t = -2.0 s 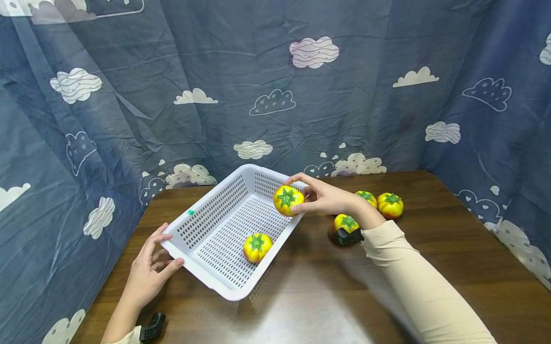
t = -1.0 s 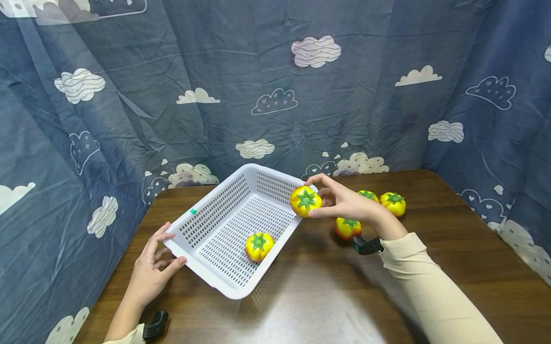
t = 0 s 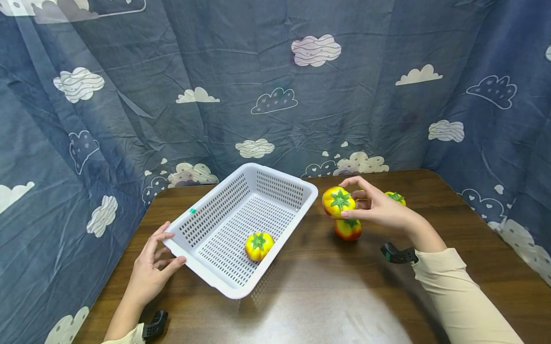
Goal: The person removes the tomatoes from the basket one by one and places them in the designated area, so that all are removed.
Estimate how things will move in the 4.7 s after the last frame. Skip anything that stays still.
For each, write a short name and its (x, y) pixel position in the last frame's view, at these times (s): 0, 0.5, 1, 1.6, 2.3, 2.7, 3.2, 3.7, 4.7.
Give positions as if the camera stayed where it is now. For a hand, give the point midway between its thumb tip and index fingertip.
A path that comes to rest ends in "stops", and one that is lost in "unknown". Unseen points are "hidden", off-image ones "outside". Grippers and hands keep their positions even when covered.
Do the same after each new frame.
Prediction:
yellow-red tomato: (338, 202) (353, 205) (363, 209) (377, 216) (380, 222) stops
right hand: (348, 200) (362, 203) (373, 207) (387, 212) (389, 217) (386, 219) (385, 219) (386, 218) (391, 218)

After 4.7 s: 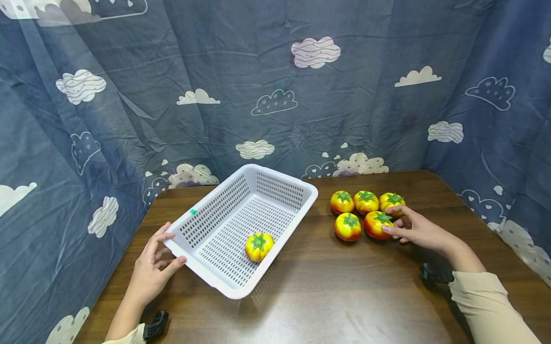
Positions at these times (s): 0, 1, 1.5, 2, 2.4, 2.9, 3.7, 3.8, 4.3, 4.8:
yellow-red tomato: (260, 247) (260, 247) (260, 247) (260, 247) (260, 247) (260, 247) (245, 248) (244, 248) stops
right hand: (391, 219) (342, 194) (294, 193) (270, 209) (267, 223) (267, 231) (256, 231) (255, 231) (250, 234) (252, 238)

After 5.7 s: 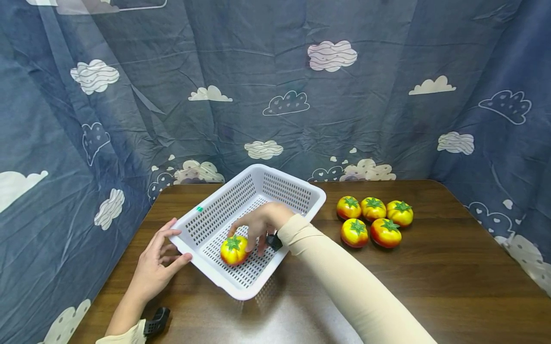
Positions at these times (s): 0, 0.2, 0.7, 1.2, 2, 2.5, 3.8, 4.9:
yellow-red tomato: (234, 250) (232, 250) (232, 243) (243, 232) (260, 226) (266, 217) (302, 209) (341, 208)
right hand: (247, 244) (246, 245) (246, 239) (257, 229) (274, 223) (280, 215) (316, 210) (354, 211)

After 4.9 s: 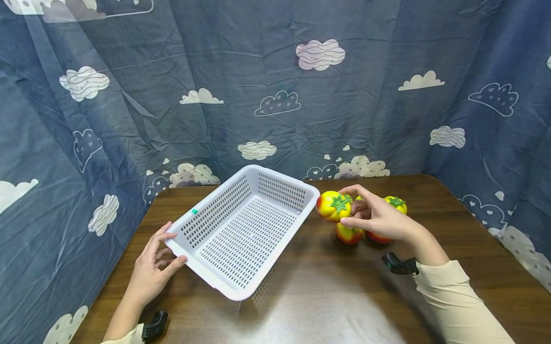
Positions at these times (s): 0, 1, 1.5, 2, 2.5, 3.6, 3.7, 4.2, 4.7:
yellow-red tomato: (334, 205) (370, 207) (386, 211) (397, 216) (407, 220) (412, 230) (411, 230) (409, 231) (408, 233)
right hand: (347, 208) (383, 210) (399, 215) (413, 219) (420, 222) (426, 231) stops

